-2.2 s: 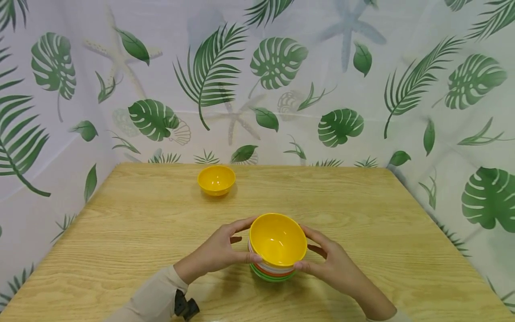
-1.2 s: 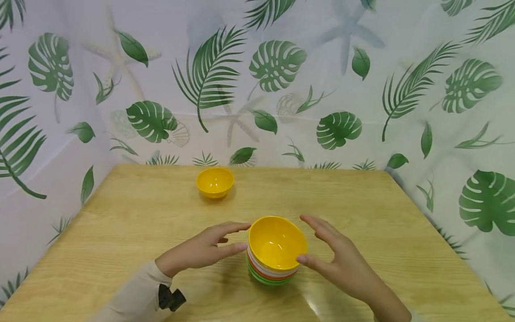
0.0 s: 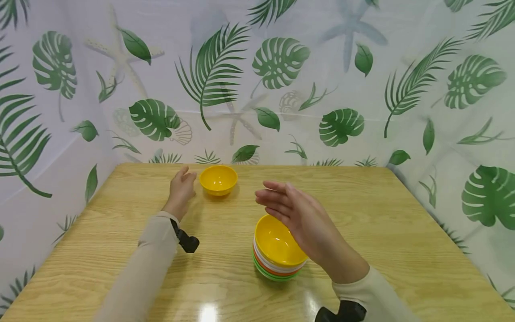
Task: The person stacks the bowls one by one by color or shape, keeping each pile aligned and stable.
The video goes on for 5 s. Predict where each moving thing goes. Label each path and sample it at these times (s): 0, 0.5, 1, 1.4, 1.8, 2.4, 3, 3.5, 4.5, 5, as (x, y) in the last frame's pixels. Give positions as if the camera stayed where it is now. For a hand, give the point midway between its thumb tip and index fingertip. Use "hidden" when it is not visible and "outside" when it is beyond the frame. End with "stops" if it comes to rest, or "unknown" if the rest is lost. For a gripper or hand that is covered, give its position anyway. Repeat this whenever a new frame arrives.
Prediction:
yellow plastic bowl: (218, 180) (218, 180) (218, 180) (218, 180) (221, 180) (224, 175) (224, 177) (226, 178) (232, 185) (235, 185)
left hand: (204, 168) (214, 175) (215, 179) (216, 181) (219, 180) (222, 177) (220, 177) (223, 177) (226, 182) (228, 182)
right hand: (280, 182) (270, 176) (264, 175) (263, 176) (265, 176) (270, 177) unknown

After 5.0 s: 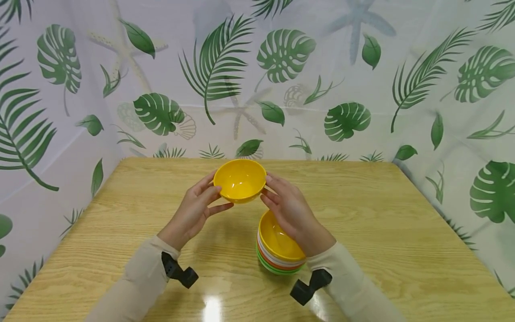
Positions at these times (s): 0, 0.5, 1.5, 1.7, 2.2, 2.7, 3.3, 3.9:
yellow plastic bowl: (240, 181) (243, 183) (250, 186) (252, 188) (268, 196) (279, 203) (288, 218) (290, 227)
left hand: (232, 177) (234, 177) (237, 174) (241, 177) (257, 195) (266, 195) (277, 207) (281, 215)
right hand: (272, 174) (266, 177) (278, 173) (273, 184) (289, 191) (298, 199) (307, 209) (309, 218)

